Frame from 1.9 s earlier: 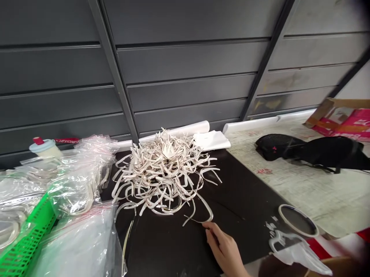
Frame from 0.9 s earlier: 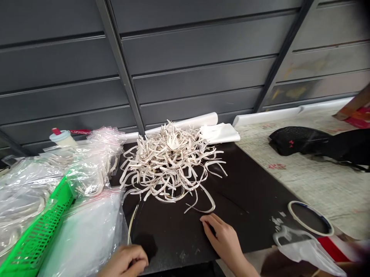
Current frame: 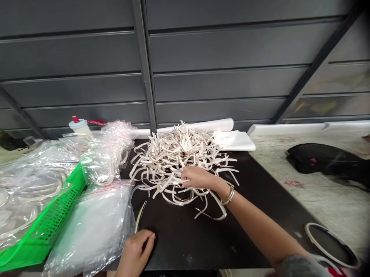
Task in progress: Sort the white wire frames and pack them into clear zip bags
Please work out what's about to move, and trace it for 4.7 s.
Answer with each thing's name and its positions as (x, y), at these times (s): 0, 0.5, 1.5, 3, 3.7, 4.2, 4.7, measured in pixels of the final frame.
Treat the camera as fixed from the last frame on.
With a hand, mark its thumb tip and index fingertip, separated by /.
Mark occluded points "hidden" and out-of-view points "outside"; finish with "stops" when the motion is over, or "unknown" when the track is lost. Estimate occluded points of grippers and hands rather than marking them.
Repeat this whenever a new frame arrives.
bunch of white wire frames: (176, 182) (160, 165) (145, 138) (148, 138) (159, 142) (159, 144) (159, 146)
left hand: (154, 235)/(155, 242) (152, 202)/(152, 190) (147, 143)/(151, 144) (148, 144)/(150, 146) (158, 148)/(161, 150) (159, 148)/(162, 152) (162, 150)/(166, 150)
right hand: (184, 184)/(190, 186) (156, 168)/(163, 176) (176, 154)/(179, 160) (185, 150)/(184, 152) (197, 134)/(197, 139) (199, 133)/(199, 140) (174, 143)/(173, 147)

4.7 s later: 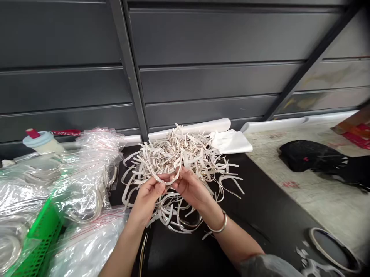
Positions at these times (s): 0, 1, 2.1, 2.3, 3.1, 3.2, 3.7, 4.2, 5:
bunch of white wire frames: (159, 175) (137, 166) (135, 163) (134, 165) (126, 167) (125, 167) (126, 166) (123, 167) (132, 167)
left hand: (165, 183)/(168, 178) (141, 175)/(142, 175) (135, 174)/(137, 173) (134, 175)/(138, 174) (128, 179)/(135, 178) (129, 179)/(135, 178) (131, 178)/(135, 176) (128, 175)/(131, 174) (136, 175)/(141, 175)
right hand: (180, 170)/(178, 174) (189, 162)/(186, 162) (179, 176)/(175, 180) (183, 153)/(178, 153) (188, 156)/(187, 158) (189, 161)/(185, 161) (177, 187)/(174, 193) (177, 179)/(179, 184) (198, 145)/(197, 151)

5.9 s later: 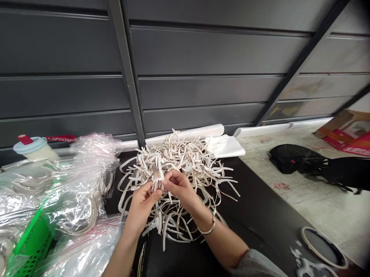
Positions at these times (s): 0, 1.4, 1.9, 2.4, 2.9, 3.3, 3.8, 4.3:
bunch of white wire frames: (158, 175) (153, 174) (150, 172) (139, 172) (133, 180) (132, 178) (150, 178) (136, 175)
left hand: (162, 188)/(162, 189) (158, 183)/(158, 181) (155, 181)/(155, 179) (145, 180)/(147, 179) (130, 178)/(130, 177) (133, 177)/(139, 179) (153, 189)/(162, 185) (143, 184)/(153, 188)
right hand: (162, 181)/(165, 185) (187, 168)/(189, 171) (166, 187)/(168, 188) (171, 160)/(172, 164) (183, 142)/(182, 145) (185, 148)/(190, 154) (156, 165)/(160, 177) (159, 143)/(160, 146)

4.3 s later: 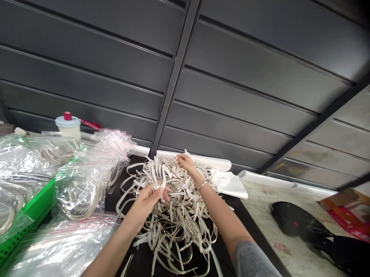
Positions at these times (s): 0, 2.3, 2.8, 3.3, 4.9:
bunch of white wire frames: (159, 177) (160, 175) (160, 177) (160, 176) (141, 228)
left hand: (164, 187)/(170, 194) (168, 184)/(164, 183) (171, 186)/(168, 185) (169, 187)/(168, 187) unknown

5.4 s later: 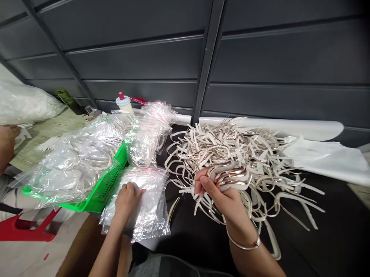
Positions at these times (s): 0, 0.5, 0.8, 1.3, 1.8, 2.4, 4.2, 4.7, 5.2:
bunch of white wire frames: (228, 176) (204, 171) (226, 167) (275, 170) (291, 170) (286, 166) (286, 172) (285, 168) (229, 170)
empty clear zip bag: (142, 199) (157, 189) (178, 177) (210, 160) (224, 154) (235, 154) (222, 153) (223, 150) (193, 151)
stack of filled zip bags: (149, 133) (149, 133) (149, 133) (154, 121) (152, 118) (154, 120) (150, 127) (153, 128) (162, 126)
left hand: (141, 189)/(134, 189) (161, 185)/(162, 187) (159, 168)/(157, 160) (157, 141)/(149, 128) (152, 137)/(145, 126) (156, 141)/(146, 127) (180, 121)/(179, 117) (184, 119)/(183, 119) (202, 164)/(199, 175)
right hand: (201, 176)/(195, 182) (176, 183)/(177, 178) (199, 171)/(200, 180) (238, 165)/(233, 174) (250, 164)/(243, 173) (251, 158)/(245, 167) (241, 166)/(234, 168) (244, 159)/(238, 166) (202, 172)/(197, 175)

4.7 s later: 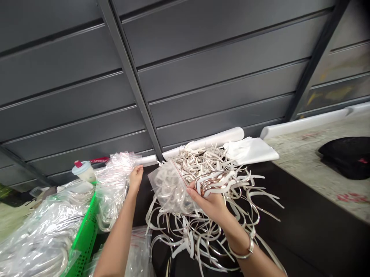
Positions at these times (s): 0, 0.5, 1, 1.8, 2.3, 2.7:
bunch of white wire frames: (215, 183) (189, 202) (193, 197) (199, 187) (206, 205) hidden
empty clear zip bag: (172, 189) (154, 199) (154, 199) (163, 205) (160, 211) (149, 208)
left hand: (145, 165)/(146, 165) (166, 209)/(169, 221) (166, 206)/(164, 216) (150, 206)/(151, 189) (160, 204)/(165, 199) (156, 208)/(161, 200)
right hand: (190, 189)/(191, 196) (168, 218)/(167, 223) (167, 216)/(167, 209) (178, 199)/(180, 207) (192, 208)/(191, 206) unknown

